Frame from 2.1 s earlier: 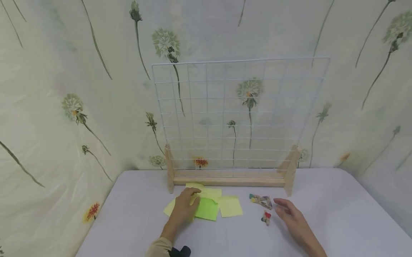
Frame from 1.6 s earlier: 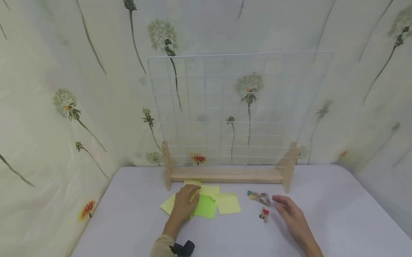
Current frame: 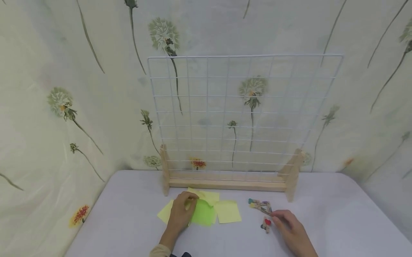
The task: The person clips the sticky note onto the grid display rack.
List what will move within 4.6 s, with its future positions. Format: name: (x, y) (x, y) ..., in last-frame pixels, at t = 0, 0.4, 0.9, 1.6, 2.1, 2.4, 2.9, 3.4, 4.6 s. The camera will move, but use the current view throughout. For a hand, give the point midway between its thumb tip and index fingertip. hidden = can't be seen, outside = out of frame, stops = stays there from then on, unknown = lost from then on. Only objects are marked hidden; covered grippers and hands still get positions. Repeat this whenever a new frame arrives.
green sticky note: (203, 213) (203, 205) (197, 200) (197, 201) (197, 201) (196, 202) (198, 200) (187, 169) (185, 140)
wooden clip with red heart: (268, 224) (268, 224) (268, 224) (268, 222) (268, 221) (271, 220) (272, 217) (276, 208) (256, 173)
left hand: (206, 196) (202, 192) (194, 189) (195, 189) (195, 189) (196, 188) (199, 184) (188, 155) (183, 127)
right hand: (277, 211) (275, 214) (274, 215) (272, 219) (273, 219) (278, 215) (279, 210) (282, 201) (263, 171)

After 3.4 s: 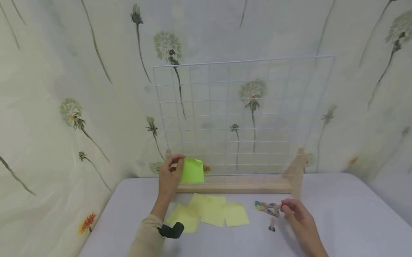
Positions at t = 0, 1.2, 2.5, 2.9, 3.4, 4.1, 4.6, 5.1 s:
green sticky note: (192, 171) (190, 142) (192, 129) (194, 123) (196, 117) (194, 110) (195, 104) (195, 100)
wooden clip with red heart: (282, 207) (260, 172) (240, 141) (230, 122) (222, 108) (203, 94) (200, 86) (199, 78)
left hand: (193, 157) (188, 130) (191, 118) (193, 111) (193, 107) (190, 100) (190, 94) (191, 87)
right hand: (287, 200) (266, 170) (248, 143) (239, 123) (229, 108) (210, 94) (208, 86) (207, 79)

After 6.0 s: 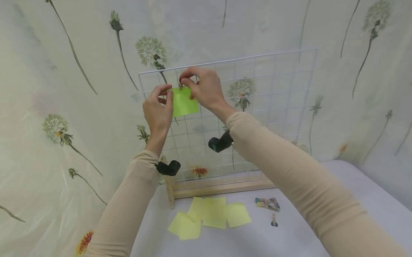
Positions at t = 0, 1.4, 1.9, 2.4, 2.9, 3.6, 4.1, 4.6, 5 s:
left hand: (181, 89) (181, 90) (176, 112) (195, 153) (198, 178) (187, 199) (187, 204) stops
right hand: (189, 82) (190, 80) (212, 115) (242, 157) (262, 181) (274, 197) (283, 199) (286, 202) (283, 204)

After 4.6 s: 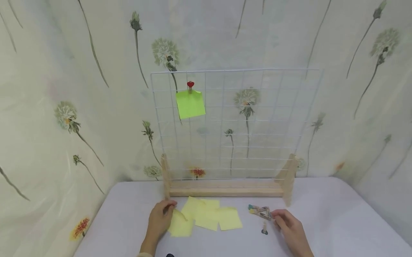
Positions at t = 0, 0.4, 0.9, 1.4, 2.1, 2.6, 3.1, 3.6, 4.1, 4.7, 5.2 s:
pale yellow sticky note: (177, 220) (177, 220) (177, 220) (177, 220) (177, 220) (182, 217) (183, 214) (183, 211) (183, 211) (186, 204) (200, 194)
wooden clip with dark green heart: (265, 230) (265, 230) (265, 230) (265, 230) (265, 230) (265, 230) (265, 229) (265, 229) (264, 222) (264, 218) (260, 211)
left hand: (184, 201) (184, 202) (184, 202) (186, 203) (186, 204) (185, 204) (184, 203) (182, 200) (182, 200) (184, 195) (195, 185)
right hand: (279, 209) (275, 212) (274, 211) (274, 211) (273, 211) (272, 213) (267, 219) (267, 223) (270, 218) (270, 212) (269, 210)

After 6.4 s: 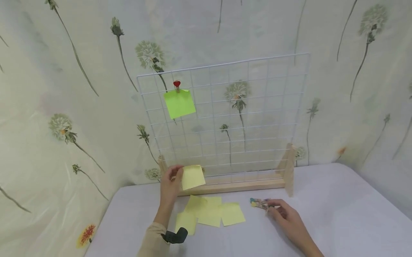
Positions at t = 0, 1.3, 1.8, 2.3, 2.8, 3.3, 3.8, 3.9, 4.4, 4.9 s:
pale yellow sticky note: (193, 177) (180, 157) (180, 151) (180, 149) (179, 148) stops
wooden clip with dark green heart: (268, 208) (267, 205) (251, 201) (240, 188) (226, 178) (217, 167) (210, 157) (208, 155) (204, 148) (194, 144)
left hand: (192, 166) (178, 147) (178, 141) (178, 139) (177, 138) stops
right hand: (273, 202) (274, 199) (260, 195) (248, 184) (234, 174) (225, 165) (218, 155) (217, 154) (212, 147) (203, 143)

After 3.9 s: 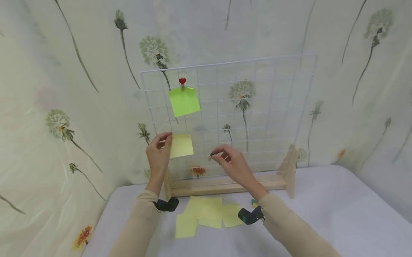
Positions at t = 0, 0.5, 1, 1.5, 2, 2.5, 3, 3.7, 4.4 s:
wooden clip with dark green heart: (211, 156) (207, 148) (197, 144) (190, 138) (185, 132) (180, 130) stops
right hand: (220, 154) (216, 147) (207, 143) (200, 136) (195, 131) (189, 128) (188, 130) (186, 131) (185, 128)

